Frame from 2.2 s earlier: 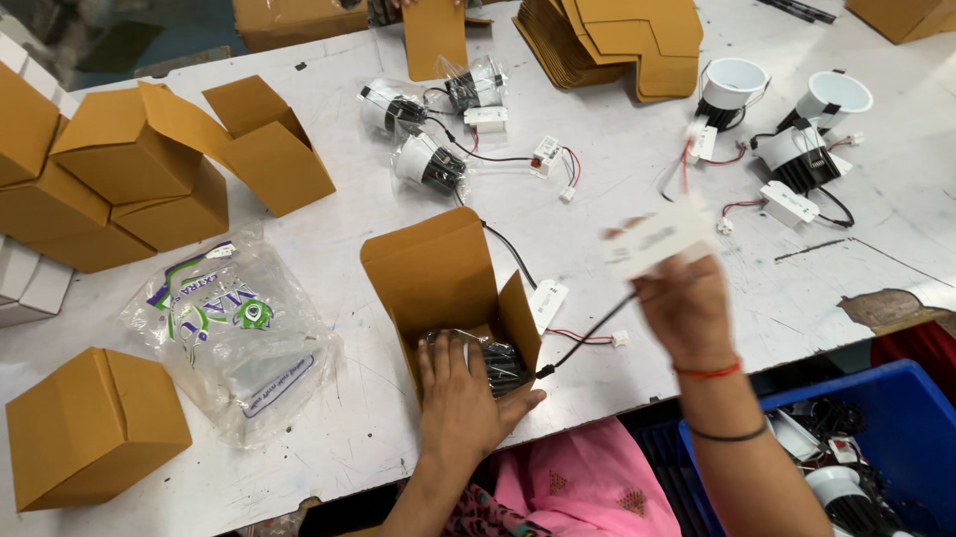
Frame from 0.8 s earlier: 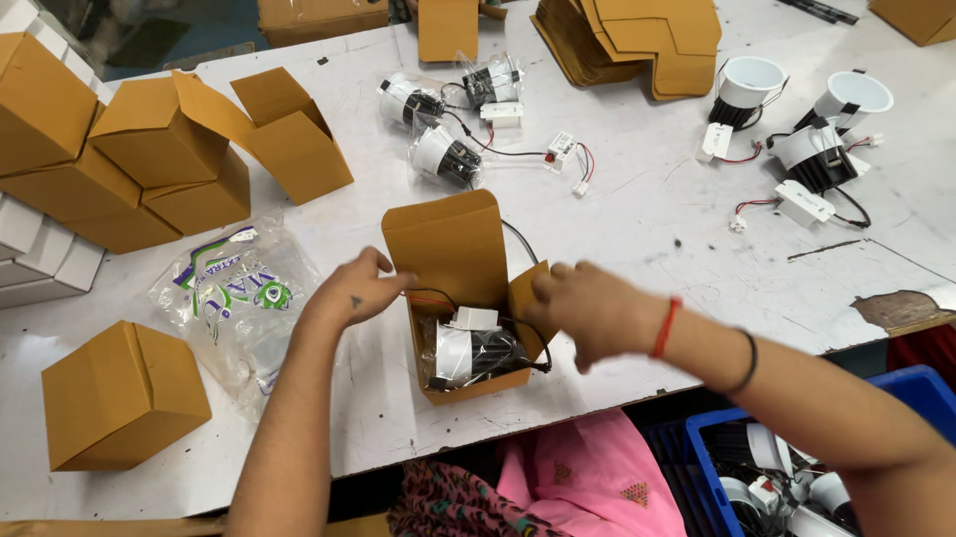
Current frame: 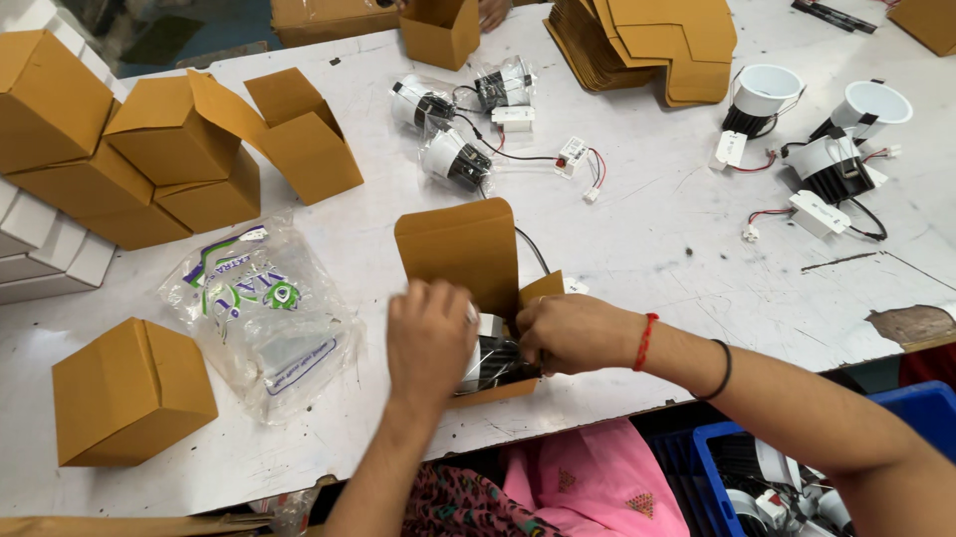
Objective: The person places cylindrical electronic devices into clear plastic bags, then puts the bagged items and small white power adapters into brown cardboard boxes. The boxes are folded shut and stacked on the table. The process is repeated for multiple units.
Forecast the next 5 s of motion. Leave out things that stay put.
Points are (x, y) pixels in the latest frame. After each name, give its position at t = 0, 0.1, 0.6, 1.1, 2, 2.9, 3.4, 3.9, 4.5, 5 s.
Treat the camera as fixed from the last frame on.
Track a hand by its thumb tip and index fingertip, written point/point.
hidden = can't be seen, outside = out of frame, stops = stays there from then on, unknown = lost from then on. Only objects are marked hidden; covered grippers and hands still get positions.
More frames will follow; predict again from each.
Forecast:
brown cardboard box: (475, 321) (468, 311) (460, 308) (468, 316) (466, 303) (476, 311) (488, 344) (486, 352) (493, 357) (496, 353)
bagged cylindrical downlight: (490, 361) (495, 347) (478, 352) (443, 350) (443, 350) (443, 350) (443, 350) hidden hidden hidden
left hand: (471, 317)/(460, 302) (485, 354)/(475, 341) (482, 370)/(472, 366) (455, 319)/(428, 291) (420, 329)/(406, 295) (453, 320)/(413, 285) (448, 338)/(455, 326) (466, 404)/(461, 310) (492, 419)/(480, 316) (484, 389)/(435, 305)
right hand: (549, 370)/(535, 363) (533, 364)/(531, 361) (490, 342)/(487, 331) (484, 350)/(488, 340) (443, 313)/(445, 313) (542, 290)/(529, 257) (526, 317)/(500, 309) (523, 383)/(466, 315) (499, 411)/(479, 343) (498, 350)/(482, 287)

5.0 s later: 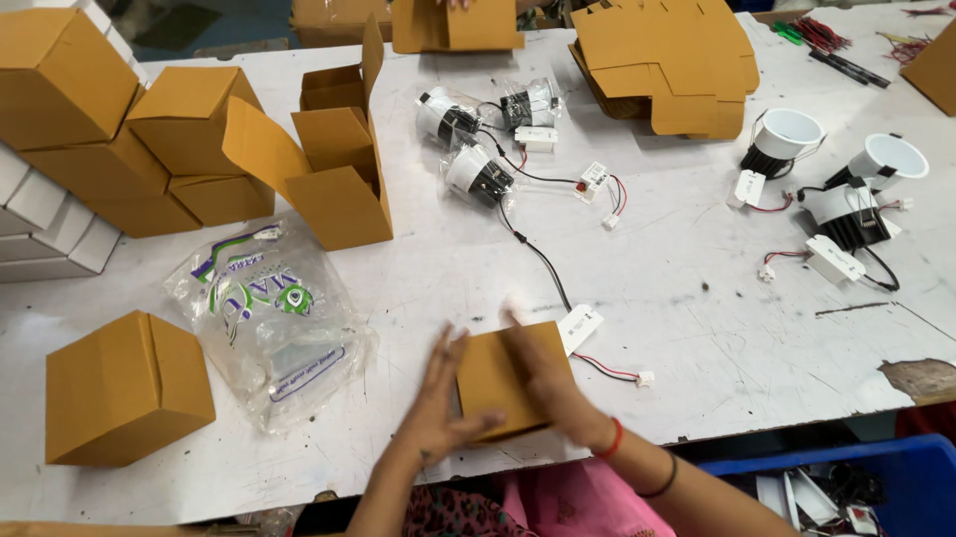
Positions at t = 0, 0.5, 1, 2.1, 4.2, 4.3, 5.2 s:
brown cardboard box: (512, 380) (479, 393) (394, 395) (15, 362) hidden (379, 330) (535, 390)
small white power adapter: (577, 327) (577, 327) (561, 342) (564, 336) (568, 321) (567, 316) (589, 296)
left hand: (498, 417)/(449, 328) (453, 409)/(455, 391) (432, 440)/(360, 418) (94, 346)/outside unknown
right hand: (524, 380)/(504, 313) (499, 463)/(464, 368) (585, 334)/(578, 312) (577, 346)/(580, 335) (577, 339)/(579, 327) (581, 341)/(578, 326) (559, 371)/(558, 329)

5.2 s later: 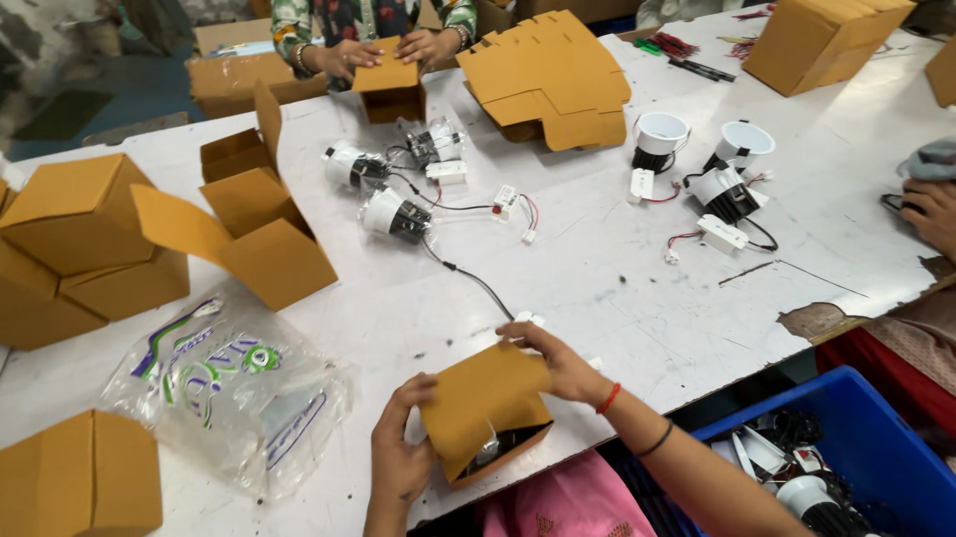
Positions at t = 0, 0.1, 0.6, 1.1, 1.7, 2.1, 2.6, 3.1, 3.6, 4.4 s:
brown cardboard box: (485, 413) (489, 409) (485, 407) (491, 408) (482, 375) (498, 363) (502, 366) (483, 369) (496, 326) (496, 326)
brown cardboard box: (82, 213) (82, 213) (82, 213) (82, 213) (82, 213) (71, 195) (81, 196) (91, 258) (359, 442) (361, 432)
left hand: (450, 421)/(432, 391) (446, 424)/(440, 412) (478, 474)/(450, 376) (514, 476)/(466, 378) (234, 298)/(239, 286) (113, 171)/(13, 172) (130, 211)/(71, 181) (101, 278)/(46, 284) (388, 503)/(329, 461) (248, 414)/(253, 413)
right hand: (508, 389)/(500, 348) (509, 385)/(505, 362) (537, 433)/(478, 379) (518, 477)/(476, 398) (457, 422)/(446, 339) (469, 378)/(454, 344) (475, 373)/(457, 347) (448, 399)/(444, 328) (433, 404)/(426, 353) (424, 440)/(409, 387)

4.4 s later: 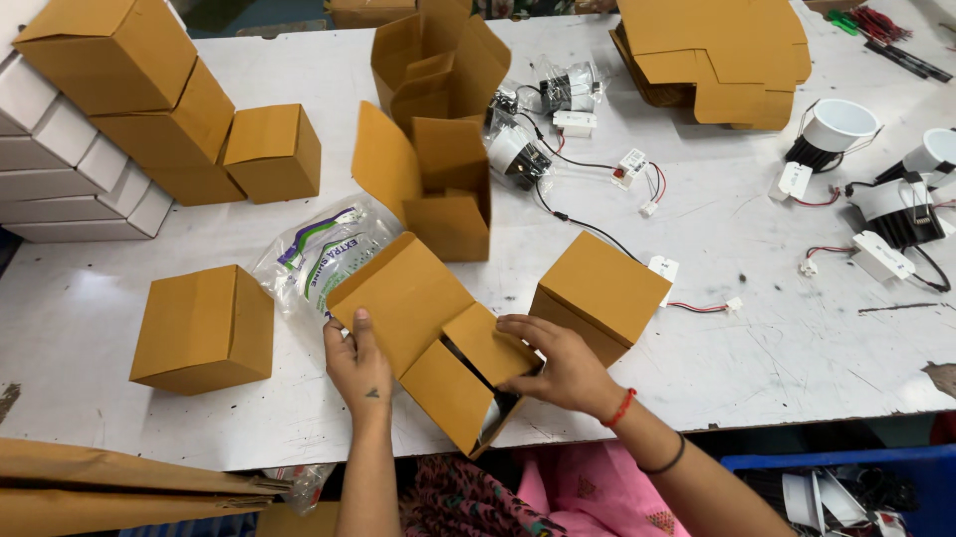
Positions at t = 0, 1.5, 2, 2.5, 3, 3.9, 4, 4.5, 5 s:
brown cardboard box: (448, 358) (462, 376) (469, 389) (467, 381) (298, 281) (246, 93) (247, 95) (255, 89) (255, 89)
left hand: (360, 312)/(361, 312) (486, 429)/(467, 362) (504, 446)/(489, 381) (485, 440)/(402, 379) (343, 326)/(236, 313) (284, 102)/(217, 96) (292, 108)/(218, 97) (493, 228)/(485, 214) (580, 298)/(559, 249)
right hand: (509, 383)/(505, 330) (519, 406)/(495, 376) (523, 427)/(508, 390) (545, 389)/(539, 351) (545, 364)/(542, 353) (524, 362)/(529, 360) (524, 362)/(530, 361) (523, 378)/(529, 376) (627, 270)/(623, 224)

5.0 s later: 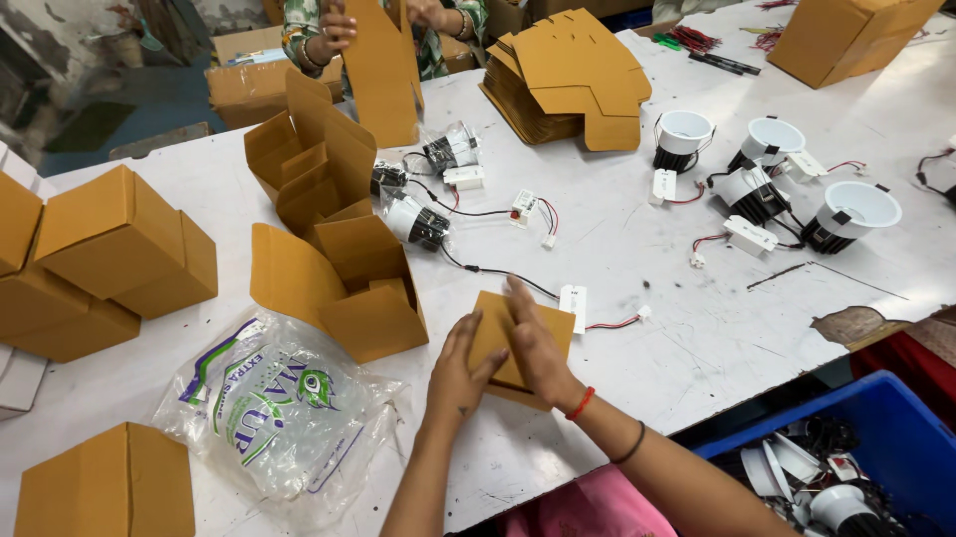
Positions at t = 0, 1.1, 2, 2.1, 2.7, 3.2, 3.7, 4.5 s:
brown cardboard box: (518, 351) outside outside (31, 499) stops
brown cardboard box: (363, 295) (363, 295) (363, 295) (363, 295) (450, 374) (461, 409) (480, 390) (504, 371)
bagged cylindrical downlight: (417, 222) (417, 222) (417, 222) (417, 222) (501, 255) (507, 253) (645, 273) (535, 390)
small white power adapter: (572, 307) (572, 307) (572, 307) (572, 307) (709, 345) (755, 367) (755, 367) hidden
left hand: (505, 348)/(473, 306) (69, 479)/outside (125, 442)/(11, 438) (253, 393)/(192, 374) (402, 406)/(403, 389) (409, 445)/(386, 416) (443, 418)/(413, 388) (477, 436)/(442, 396)
right hand: (533, 318)/(521, 271) (553, 359)/(553, 348) (532, 331)/(536, 317) (511, 312)/(517, 289) (607, 341)/(621, 314) (504, 285)/(522, 228) (649, 306)/(641, 259) (489, 446)/(476, 406)

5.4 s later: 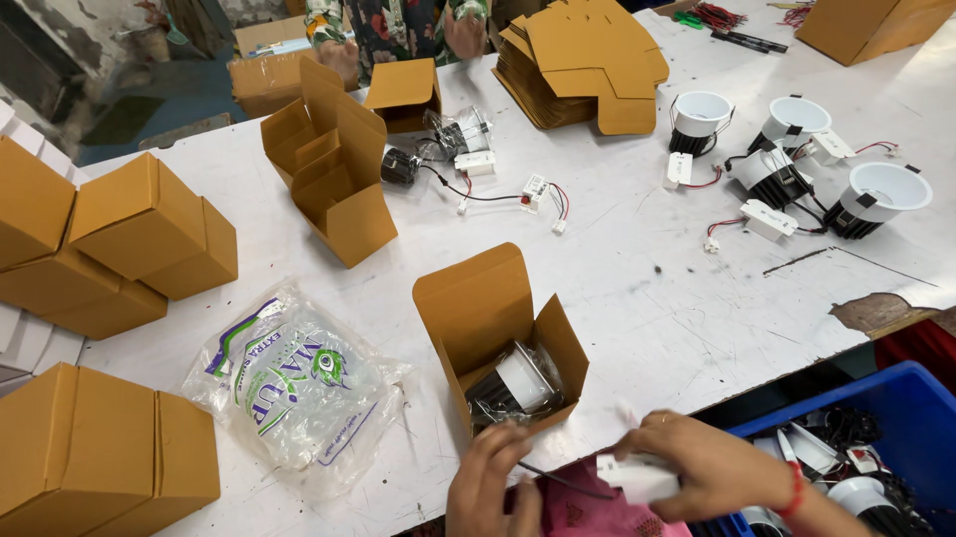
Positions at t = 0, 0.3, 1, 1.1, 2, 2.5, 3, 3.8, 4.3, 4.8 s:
brown cardboard box: (505, 361) (501, 360) (491, 351) (488, 346) (492, 363) (509, 383) (507, 383) (503, 382) (501, 390) (504, 397)
small white power adapter: (639, 476) (527, 338) (468, 340) (462, 337) hidden hidden hidden hidden hidden hidden
left hand: (522, 468)/(516, 442) (503, 419)/(485, 383) (464, 395)/(443, 370) (463, 396)/(440, 370) (465, 364)/(439, 336) (462, 419)/(462, 366) (491, 438)/(472, 337) (537, 443)/(486, 346) (533, 439)/(495, 350) (509, 446)/(458, 393)
right hand: (658, 500)/(615, 451) (537, 366)/(523, 326) (503, 341)/(479, 336) (500, 344)/(485, 340) (517, 353)/(501, 306) (565, 386)/(529, 360) (551, 417)/(489, 362) (535, 436)/(498, 351) (553, 347)/(495, 311) (596, 321)/(565, 324)

